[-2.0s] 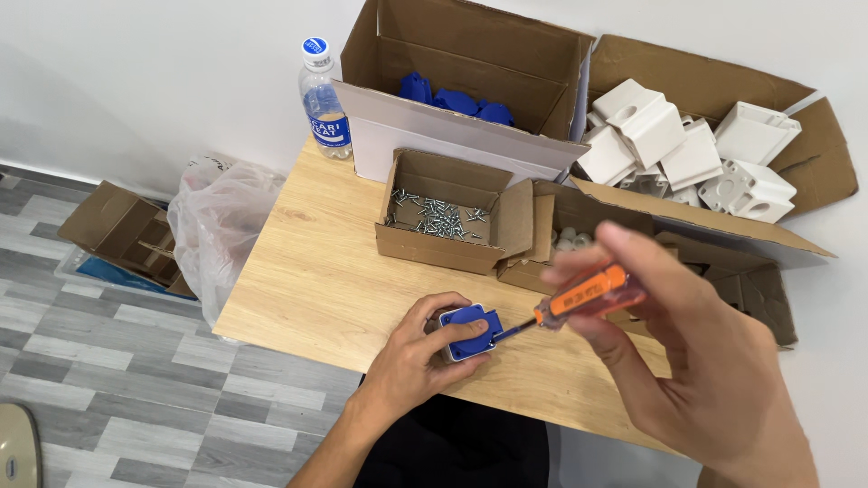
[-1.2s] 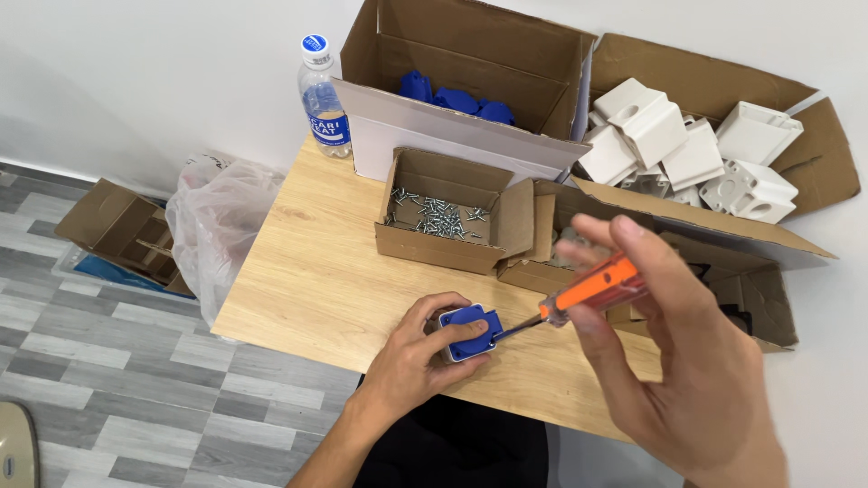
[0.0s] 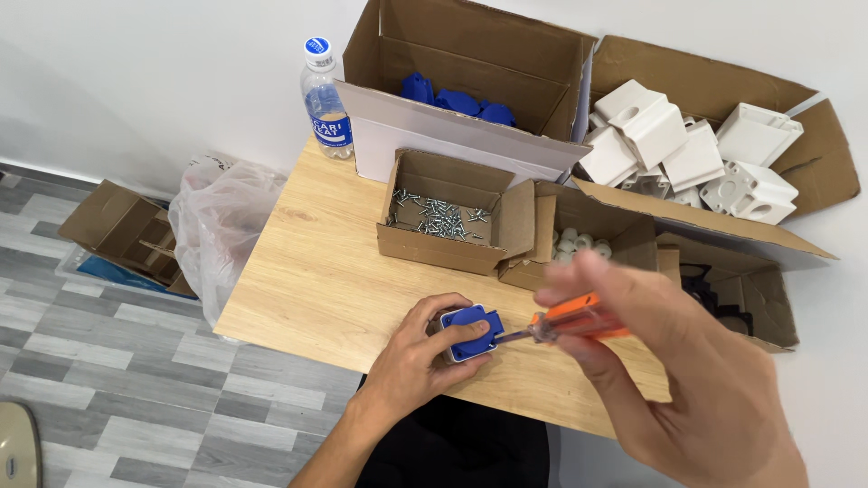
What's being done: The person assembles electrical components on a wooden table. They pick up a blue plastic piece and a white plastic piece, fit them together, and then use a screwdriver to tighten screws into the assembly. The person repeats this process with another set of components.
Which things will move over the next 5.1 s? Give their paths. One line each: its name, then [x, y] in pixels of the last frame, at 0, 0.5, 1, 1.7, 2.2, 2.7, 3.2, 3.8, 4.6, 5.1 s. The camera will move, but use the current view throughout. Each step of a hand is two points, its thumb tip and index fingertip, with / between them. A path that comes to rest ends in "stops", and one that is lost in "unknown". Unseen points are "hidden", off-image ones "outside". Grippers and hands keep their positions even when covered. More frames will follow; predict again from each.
orange-handled screwdriver: [564, 321] [571, 318] [563, 315] [570, 314] [565, 304] [627, 330] [648, 234] [560, 207] [621, 232] [665, 332]
left hand: [486, 359]/[482, 327] [486, 359]/[481, 328] [484, 358]/[480, 327] [486, 359]/[481, 329] [486, 361]/[481, 329] [484, 359]/[480, 329] [485, 337]/[477, 276] [424, 262]/[444, 260] [438, 244]/[435, 219] [468, 267]/[479, 247]
right hand: [568, 334]/[586, 254] [556, 325]/[601, 273] [578, 330]/[608, 248] [556, 323]/[614, 254] [565, 325]/[602, 244] [621, 352]/[711, 259] [664, 247]/[774, 239] [559, 219]/[614, 197] [644, 246]/[747, 248] [711, 352]/[828, 367]

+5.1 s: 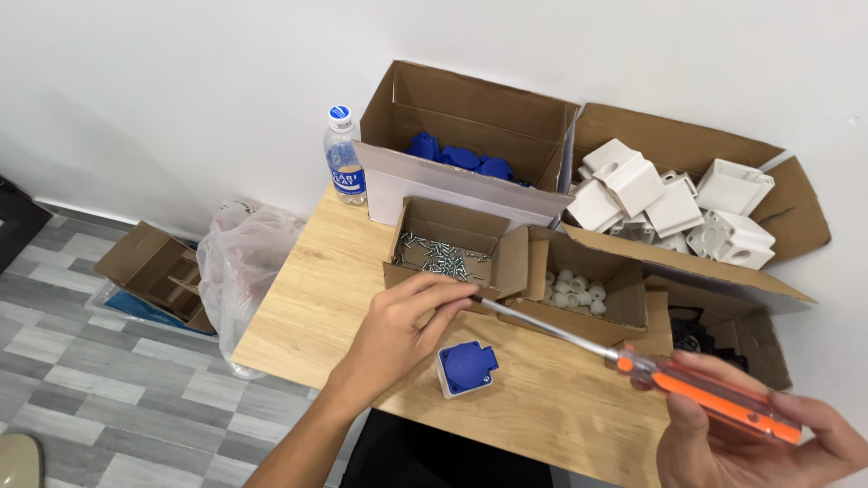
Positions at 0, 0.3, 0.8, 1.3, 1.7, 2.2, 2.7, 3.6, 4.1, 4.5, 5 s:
orange-handled screwdriver: [640, 367] [616, 423] [595, 435] [598, 444] [660, 442] [629, 412] [566, 386] [512, 367] [510, 375] [500, 371] [501, 379]
small metal screw: hidden hidden hidden hidden [468, 397] [467, 391] [448, 379] [437, 374] [443, 376] stops
left hand: [466, 306]/[475, 289] [440, 370]/[446, 356] [440, 389]/[450, 381] [444, 398]/[454, 392] [448, 402]/[454, 352] [475, 396]/[462, 353] stops
right hand: [680, 387]/[784, 401] [689, 438]/[732, 440] [668, 456]/[702, 452] [673, 458]/[706, 457] [723, 441]/[722, 415] [665, 424]/[661, 378] [577, 412]/[649, 348] [539, 381]/[542, 338] [524, 391]/[528, 325] [517, 390]/[510, 326] [494, 392]/[501, 332]

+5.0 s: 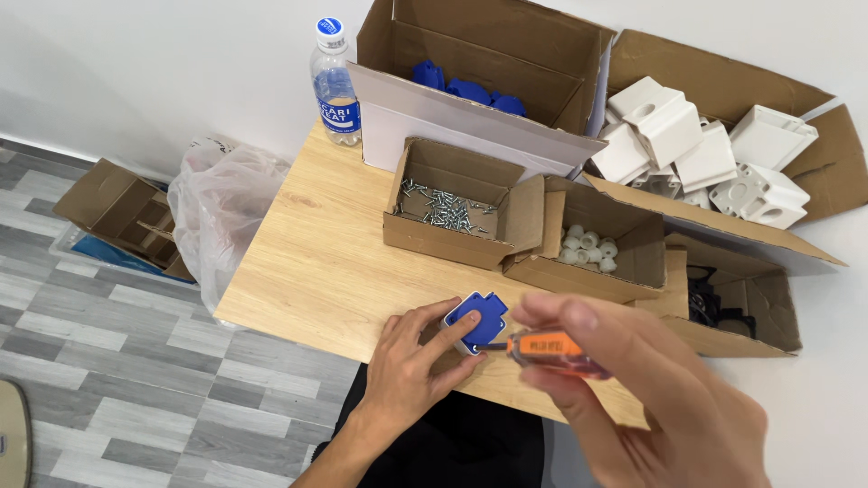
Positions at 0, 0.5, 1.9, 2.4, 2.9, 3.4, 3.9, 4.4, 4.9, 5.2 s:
orange-handled screwdriver: [542, 348] [559, 354] [561, 370] [560, 362] [553, 352] [563, 358] [550, 363] [559, 361] [560, 338] [554, 352]
right hand: [530, 361]/[547, 294] [542, 356]/[599, 325] [516, 370]/[627, 350] [531, 367]/[627, 325] [552, 369]/[596, 314] [554, 376]/[617, 312] [531, 372]/[584, 333] [529, 382]/[615, 309] [548, 365]/[637, 282] [537, 376]/[599, 307]

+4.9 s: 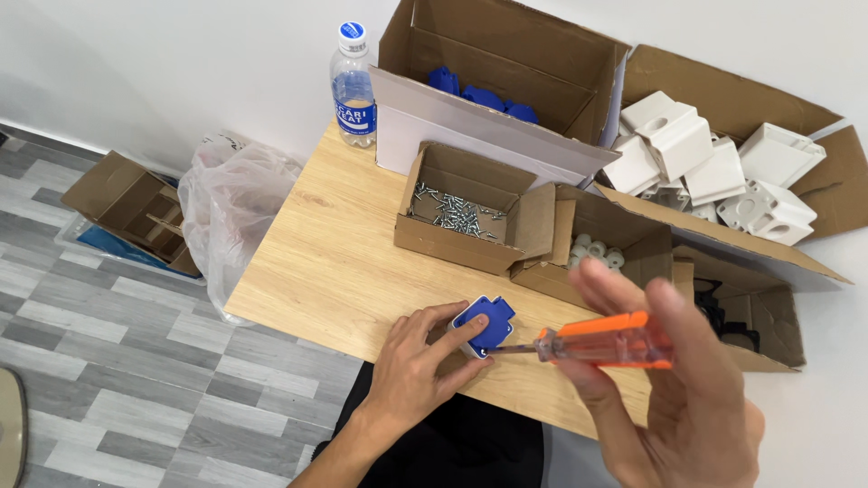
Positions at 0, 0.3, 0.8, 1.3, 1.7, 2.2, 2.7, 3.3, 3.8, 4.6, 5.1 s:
orange-handled screwdriver: [578, 343] [571, 357] [576, 352] [576, 354] [576, 345] [576, 348] [574, 349] [578, 350] [583, 358] [600, 221] [561, 216]
small metal screw: [484, 351] [484, 350] [486, 351] [486, 351] [486, 351] [487, 351] [486, 350] [488, 352] [488, 350] [505, 342] [505, 342]
right hand: [563, 369]/[657, 290] [552, 380]/[619, 313] [578, 381]/[622, 308] [566, 381]/[634, 300] [547, 369]/[627, 304] [557, 372]/[635, 282] [577, 369]/[618, 291] [553, 367]/[629, 296] [572, 381]/[648, 328] [615, 246]/[684, 237] [566, 231]/[600, 222]

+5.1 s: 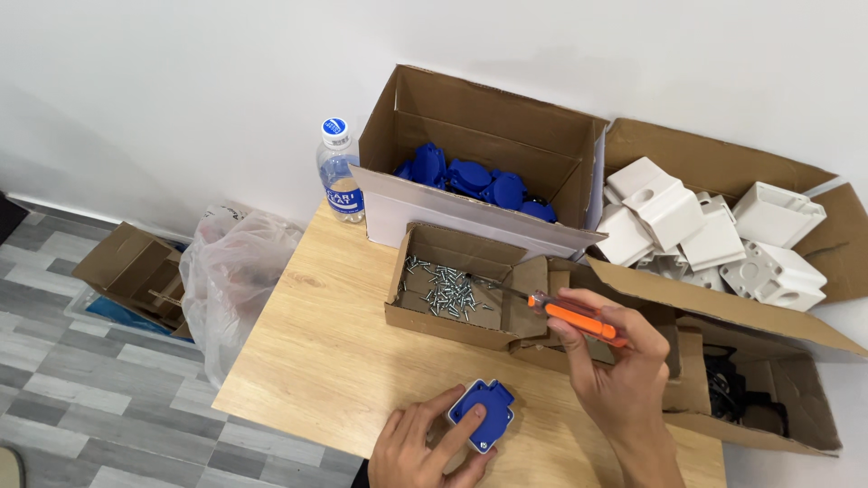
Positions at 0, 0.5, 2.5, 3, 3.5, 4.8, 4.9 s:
orange-handled screwdriver: [551, 308] [663, 374] outside outside hidden outside outside
blue and white socket assembly: [481, 413] [485, 414] [485, 414] [485, 414] [508, 412] stops
small metal screw: hidden [491, 303] [447, 456] [461, 453] hidden outside outside
left hand: [494, 442]/[481, 407] [487, 465]/[461, 397] [461, 472]/[457, 459] outside/[490, 463] [506, 452]/[520, 407] [537, 468]/[521, 409] [537, 468]/[520, 409]
right hand: [557, 324]/[591, 315] [714, 400]/[819, 433] outside outside unknown

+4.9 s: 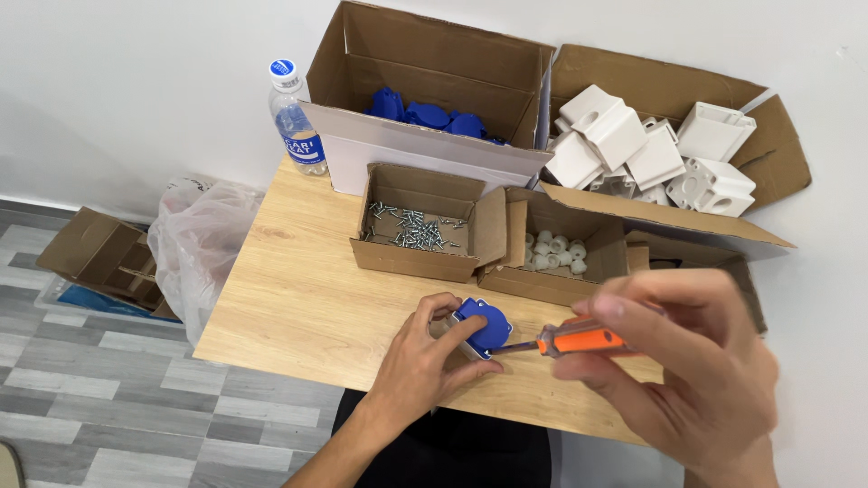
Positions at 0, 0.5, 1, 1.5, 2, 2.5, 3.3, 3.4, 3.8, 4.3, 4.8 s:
orange-handled screwdriver: [567, 340] [561, 345] [553, 351] [560, 348] [558, 335] [551, 348] [555, 335] [556, 341] [553, 334] [546, 339] [557, 344]
right hand: [575, 356]/[602, 303] [576, 374]/[593, 296] [564, 362]/[588, 314] [541, 359]/[590, 313] [557, 367]/[600, 282] [561, 361]/[593, 312] [562, 350]/[607, 307] [546, 347]/[604, 303] [546, 360]/[602, 287] [555, 355]/[588, 281] [528, 356]/[586, 299]

